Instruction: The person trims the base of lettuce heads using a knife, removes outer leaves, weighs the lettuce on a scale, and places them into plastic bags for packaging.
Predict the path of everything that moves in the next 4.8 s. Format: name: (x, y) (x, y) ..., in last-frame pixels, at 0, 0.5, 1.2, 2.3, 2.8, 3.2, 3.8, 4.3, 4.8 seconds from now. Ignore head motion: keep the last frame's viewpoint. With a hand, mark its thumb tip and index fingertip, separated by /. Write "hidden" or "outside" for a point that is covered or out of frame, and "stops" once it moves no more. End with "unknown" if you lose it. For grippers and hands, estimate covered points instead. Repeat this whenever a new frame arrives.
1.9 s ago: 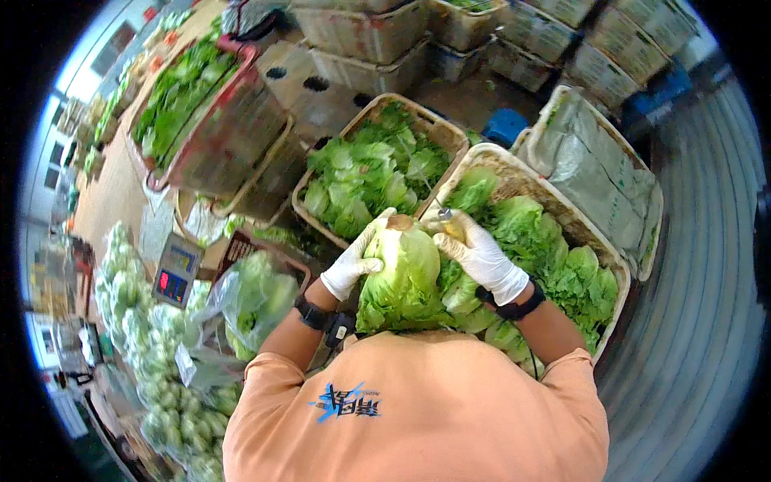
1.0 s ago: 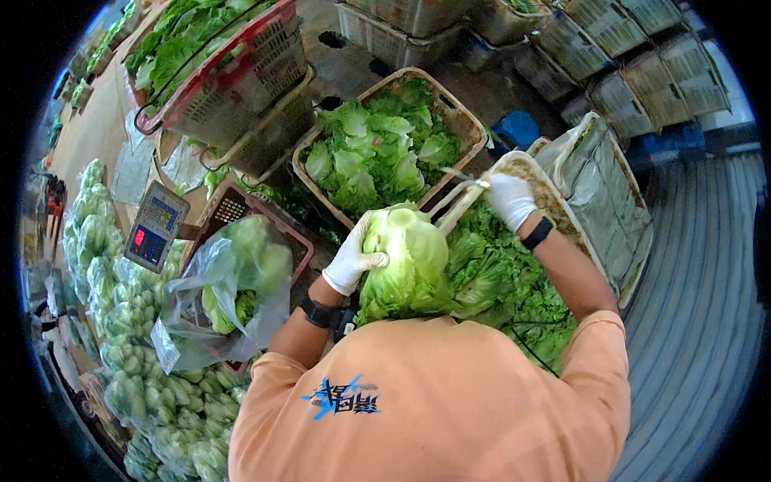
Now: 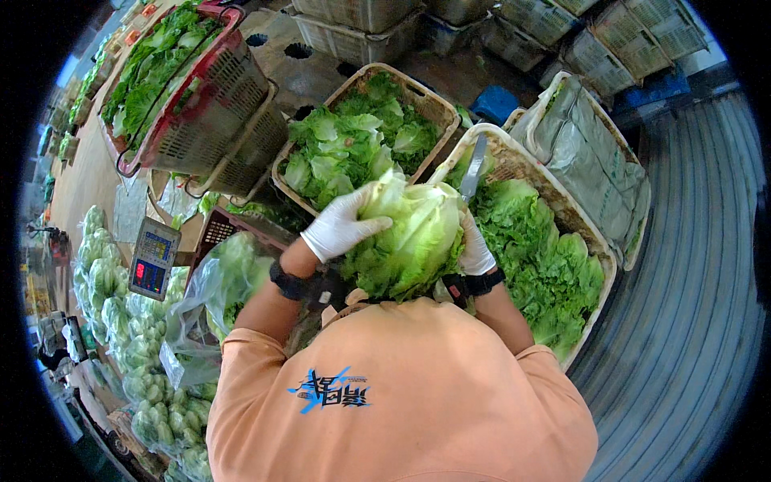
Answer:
knife with wooden handle: (472, 175) (502, 138) (444, 143) (435, 226) (433, 195) (431, 107) (475, 197) (487, 216) (487, 216)
green lettuce head: (407, 237) (410, 207) (344, 215) (312, 213) (311, 216) (288, 237) (337, 245) (320, 332) (309, 326)
left hand: (393, 226)/(395, 182) (342, 212)/(369, 209) (324, 235)/(328, 213) (281, 221)/(335, 180) (292, 219)/(322, 193) (292, 240)/(315, 212) (298, 240)/(331, 219) (284, 278)/(321, 247) (291, 297)/(322, 291)
right hand: (453, 210)/(442, 193) (475, 180)/(444, 161) (400, 177)/(409, 151) (388, 249)/(414, 239) (381, 223)/(402, 224) (427, 141)/(439, 132) (466, 216)/(477, 183) (343, 293)/(330, 287) (339, 249)/(327, 247)

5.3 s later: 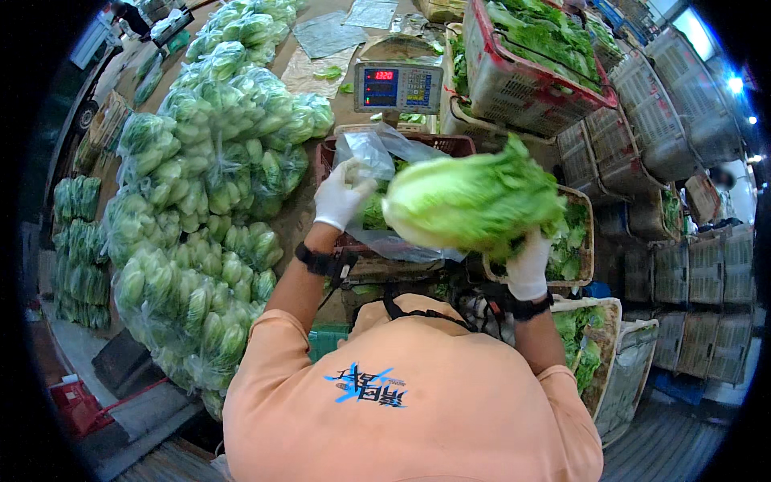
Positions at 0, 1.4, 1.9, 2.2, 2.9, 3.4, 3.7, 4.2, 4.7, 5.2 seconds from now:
knife with wooden handle: (584, 345) (584, 345) (584, 345) (584, 345) (584, 345) (584, 345) (584, 345) (585, 292) (608, 323) (602, 283)
green lettuce head: (472, 201) (408, 193) (490, 219) hidden hidden hidden hidden hidden hidden hidden
green lettuce head: hidden hidden hidden (581, 418) (557, 417) (618, 394) (574, 325) (546, 290) (577, 300) (587, 289)
clear plastic bag: (383, 187) (397, 181) (439, 197) stops
left hand: (371, 183)/(356, 162) (297, 169)/(316, 160) (457, 145)/(449, 120) (591, 254)/(588, 250) (578, 316)/(574, 312) (581, 392)/(620, 361) (580, 306)/(570, 301) (544, 264)/(539, 266) (576, 291)/(571, 268) (578, 298)/(579, 262)
right hand: (511, 220)/(521, 205) (434, 183)/(425, 170) (558, 384)/(559, 379) (559, 424)/(560, 422) (573, 409)/(570, 418) (605, 397)/(619, 396) (583, 349)/(590, 350) (584, 300)/(573, 307) (598, 337)/(599, 330) (603, 299)/(610, 291)

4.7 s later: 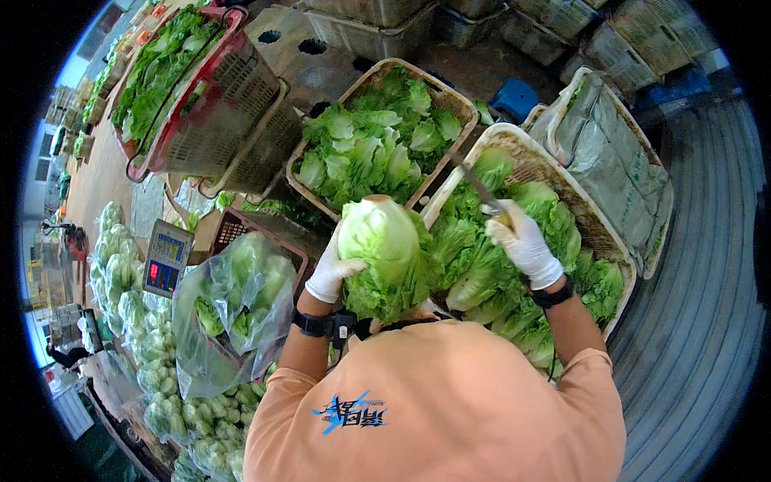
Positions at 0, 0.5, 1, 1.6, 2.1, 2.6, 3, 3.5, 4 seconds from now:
knife with wooden handle: (484, 195) (392, 202) (471, 137) (495, 198) stops
green lettuce head: (385, 255) (381, 235) (353, 232) (379, 256) (353, 249) (419, 167) (422, 141) (428, 124) (331, 169)
left hand: (364, 260)/(365, 213) (382, 256)/(358, 203) (330, 258)/(326, 207) (346, 276)/(364, 207) (360, 284)/(333, 215) (367, 246)/(336, 196) (393, 197)/(375, 190) (372, 189)/(360, 175) (287, 199)/(342, 157)
right hand: (489, 224)/(486, 209) (429, 199)/(423, 184) (486, 160)/(493, 158) (375, 241)/(373, 203) (381, 173)/(368, 142) (469, 186)/(429, 168) (441, 184)/(444, 151) (440, 166)/(463, 137) (412, 147)/(417, 132)

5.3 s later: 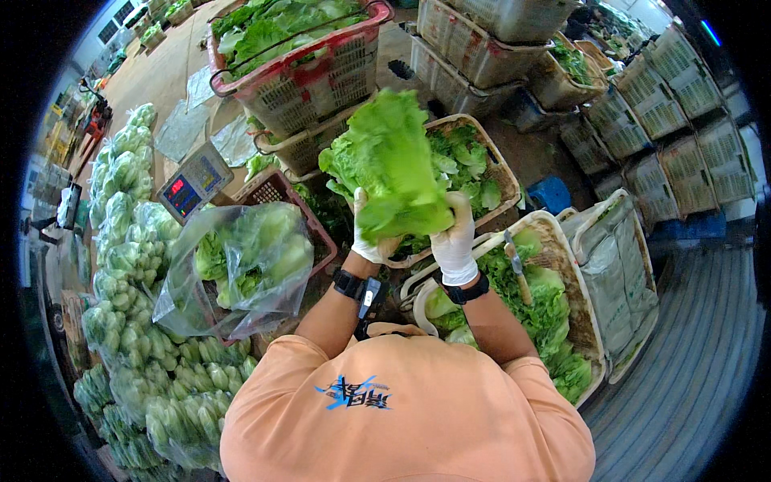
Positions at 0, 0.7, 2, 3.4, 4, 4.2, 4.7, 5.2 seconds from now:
green lettuce head: (388, 171) (365, 178) (378, 312) (219, 262) (232, 281) (232, 281) hidden hidden
left hand: (357, 190)/(392, 178) (366, 220)/(383, 191) (334, 286)/(375, 281) (159, 331)/(159, 306) (154, 318)/(138, 302) (138, 313)/(116, 304) (391, 249)/(393, 225) (461, 333)/(465, 325)
right hand: (422, 213)/(436, 202) (445, 203)/(419, 199) (423, 287)/(411, 229) (225, 300)/(215, 282) (325, 235)/(299, 218) (428, 326)/(428, 305) (528, 331)/(535, 319) (522, 295)/(531, 288)

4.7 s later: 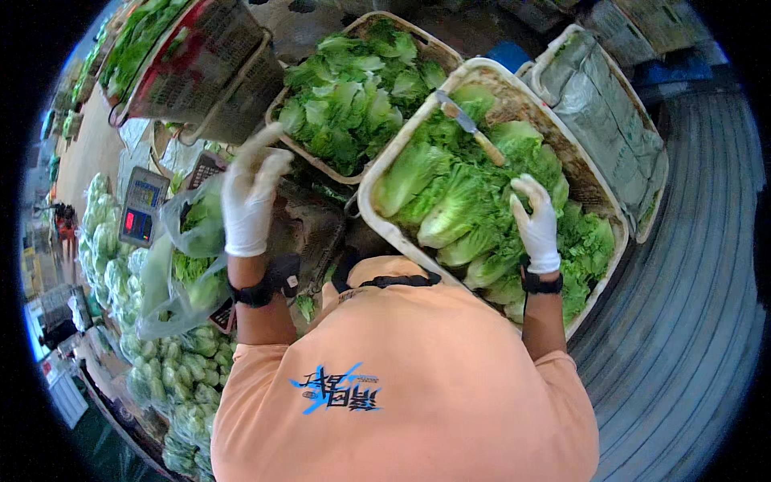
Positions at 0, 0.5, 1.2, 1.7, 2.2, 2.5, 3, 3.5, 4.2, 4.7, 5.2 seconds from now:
knife with wooden handle: (471, 128) (475, 130) (575, 277) (589, 272) (549, 127) (431, 103) (346, 118) (452, 78) (460, 116) stops
green lettuce head: (512, 147) (512, 147) (500, 157) (507, 146) (484, 170) (382, 183) (344, 165) (320, 137) (340, 137) (332, 150) (396, 127)
left hand: (279, 155)/(277, 131) (434, 224)/(436, 213) (537, 145)/(503, 126) (510, 134)/(498, 105) (474, 164)/(446, 77) (359, 170)/(376, 121) (347, 155)/(348, 109) (322, 140)/(307, 107) (359, 151)/(323, 107) (298, 132)/(310, 123) (292, 56)/(249, 37)
right hand: (514, 200)/(518, 183) (498, 162)/(506, 152) (539, 294)/(540, 279) (558, 273)/(551, 270) (509, 166)/(514, 167) (410, 151)/(411, 142) (381, 127)/(367, 99) (447, 83)/(454, 75) (354, 123)/(362, 100) (324, 135)/(334, 80) (452, 103)/(405, 94)

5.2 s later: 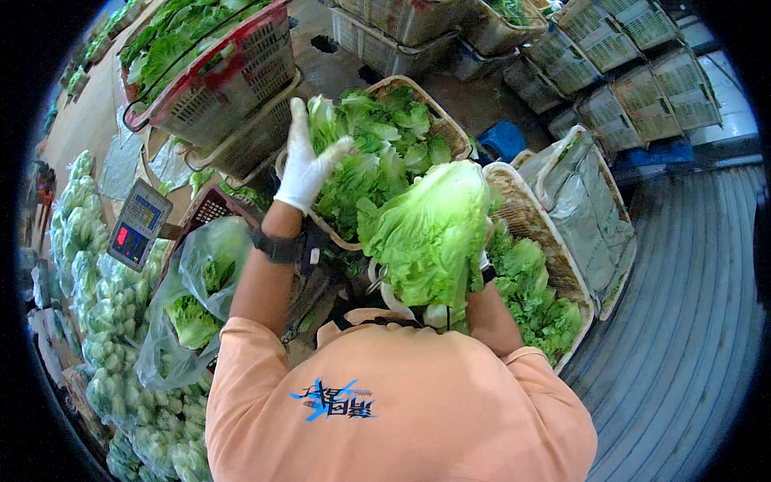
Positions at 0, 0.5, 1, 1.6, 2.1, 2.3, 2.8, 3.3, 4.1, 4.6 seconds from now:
green lettuce head: (431, 233) (416, 264) (440, 252) (371, 284) (338, 256) (281, 293) (212, 347) (198, 296) (250, 270) (219, 296)
left hand: (347, 138)/(305, 98) (401, 214)/(415, 195) (366, 227)/(382, 187) (312, 300)/(336, 277) (237, 296)/(279, 276) (228, 343)/(217, 282) (196, 372)/(192, 353) (201, 305)/(184, 302) (239, 280)/(228, 290) (230, 328)/(229, 319)
right hand: (481, 220)/(438, 197) (457, 244)/(417, 224) (500, 233)/(444, 204) (426, 302)/(413, 239) (395, 260)/(378, 233) (330, 292)/(325, 248) (234, 291)/(207, 253) (220, 294)/(207, 254) (232, 287)/(217, 247) (235, 276)/(230, 257)

